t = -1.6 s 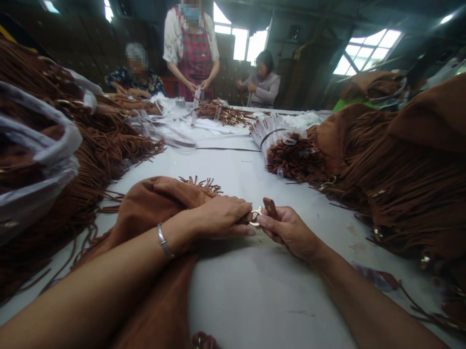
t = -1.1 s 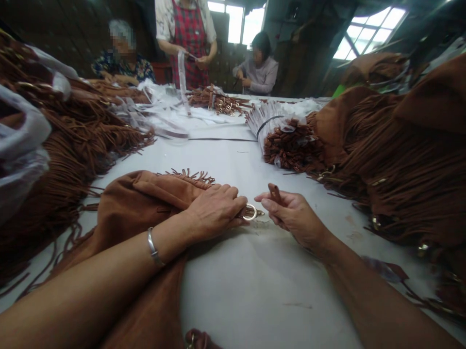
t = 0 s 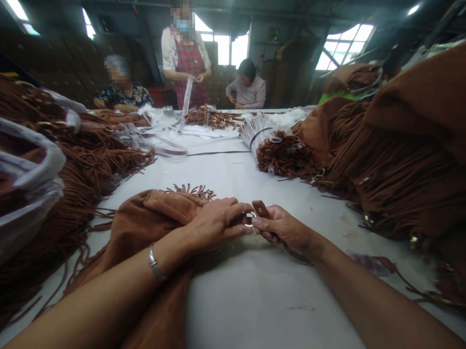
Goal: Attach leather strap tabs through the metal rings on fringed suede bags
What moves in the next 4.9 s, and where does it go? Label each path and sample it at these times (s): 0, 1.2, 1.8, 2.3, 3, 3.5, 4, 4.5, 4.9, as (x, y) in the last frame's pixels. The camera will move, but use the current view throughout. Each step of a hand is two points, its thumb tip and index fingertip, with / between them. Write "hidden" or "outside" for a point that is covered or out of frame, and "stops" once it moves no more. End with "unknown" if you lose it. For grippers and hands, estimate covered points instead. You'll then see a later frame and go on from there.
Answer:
brown fringed suede bag: (146, 257) (144, 261) (144, 268) (146, 268) (143, 282) (143, 277) (145, 269) (167, 226) (145, 243)
plastic-wrapped leather strap: (342, 258) (322, 250) (312, 250) (309, 251) (310, 251) (309, 259) (308, 258) (312, 252) (318, 246)
left hand: (251, 227)/(252, 212) (252, 228)/(244, 220) (251, 232)/(248, 222) (252, 238)/(247, 224) (255, 256)/(244, 238) (252, 237)/(238, 225) (251, 237)/(248, 220) (250, 218)/(245, 215) (255, 211)/(263, 200)
right hand: (251, 219)/(256, 229) (256, 206)/(261, 223) (258, 212)/(266, 228) (256, 214)/(264, 229) (261, 230)/(270, 244) (252, 225)/(259, 241) (257, 223)/(262, 239) (275, 200)/(274, 208) (328, 267)/(316, 240)

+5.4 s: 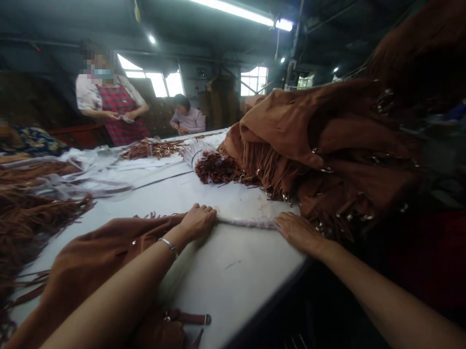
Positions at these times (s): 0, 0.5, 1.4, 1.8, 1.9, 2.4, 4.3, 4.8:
brown fringed suede bag: (102, 267) (102, 262) (91, 300) (91, 300) (91, 300) (91, 300) (91, 300) (121, 269)
plastic-wrapped leather strap: (251, 223) (246, 221) (246, 239) (197, 240) (172, 253) (184, 244) (217, 205) (206, 204)
left hand: (211, 219)/(214, 220) (197, 214)/(199, 213) (224, 238)/(227, 216) (229, 280)/(213, 260) (183, 286)/(177, 278) (170, 296)/(164, 304) unknown
right hand: (283, 228)/(278, 228) (276, 229)/(281, 239) (255, 252)/(250, 231) (212, 219)/(198, 230) (182, 234)/(169, 253) (168, 278)/(168, 296) (213, 227)/(200, 221) (206, 218)/(204, 219)

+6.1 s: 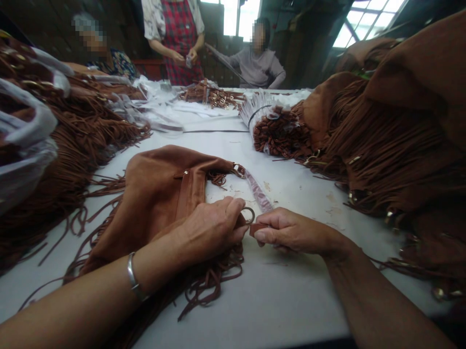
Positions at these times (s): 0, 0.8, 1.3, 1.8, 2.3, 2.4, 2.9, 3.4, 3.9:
brown fringed suede bag: (160, 204) (158, 202) (160, 202) (160, 202) (160, 202) (159, 202) (159, 200) (162, 206) (167, 226)
plastic-wrapped leather strap: (261, 198) (260, 197) (259, 199) (255, 197) (256, 198) (257, 197) (257, 194) (257, 201) (291, 208)
left hand: (244, 225)/(241, 212) (246, 225)/(247, 210) (244, 226)/(249, 213) (243, 223)/(242, 214) (244, 233)/(241, 229) (244, 234)/(240, 229) (242, 235)/(233, 231) (239, 250)/(235, 244) (180, 213)/(173, 173)
right hand: (254, 236)/(264, 244) (256, 237)/(261, 243) (256, 242)/(263, 248) (249, 230)/(260, 241) (252, 231)/(263, 236) (252, 231)/(264, 236) (250, 229)/(256, 234) (255, 242)/(261, 242) unknown

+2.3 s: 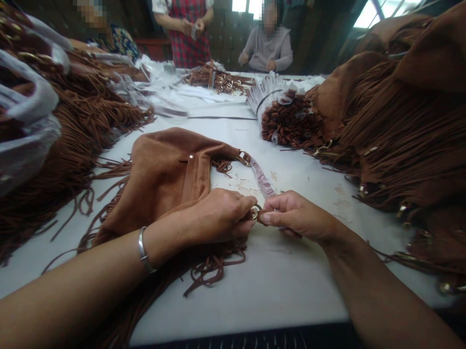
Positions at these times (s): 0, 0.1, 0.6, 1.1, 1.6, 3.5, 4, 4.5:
brown fringed suede bag: (166, 186) (165, 186) (165, 184) (167, 190) (173, 209) hidden hidden hidden
plastic-wrapped leather strap: (265, 185) (266, 185) (265, 182) (266, 189) (301, 197) hidden hidden hidden
brown fringed suede bag: (433, 82) (433, 82) (433, 82) (433, 82) (433, 82) outside outside hidden
left hand: (251, 220)/(247, 216) (251, 221)/(246, 216) (248, 222)/(239, 217) (244, 236)/(241, 230) (187, 197)/(180, 156) unknown
right hand: (259, 218)/(270, 223) (259, 218)/(271, 224) (257, 216)/(262, 222) (262, 229)/(267, 229) unknown

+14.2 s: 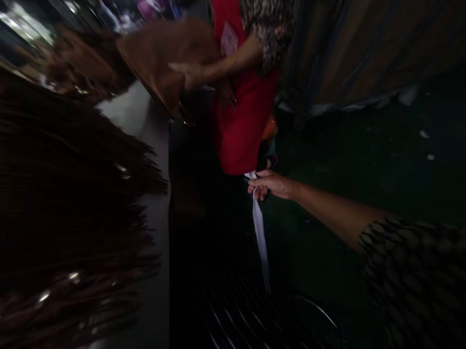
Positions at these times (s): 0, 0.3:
long white wrapping strip: (259, 228) (275, 237)
right hand: (248, 185)/(252, 188) (224, 161)/(254, 165)

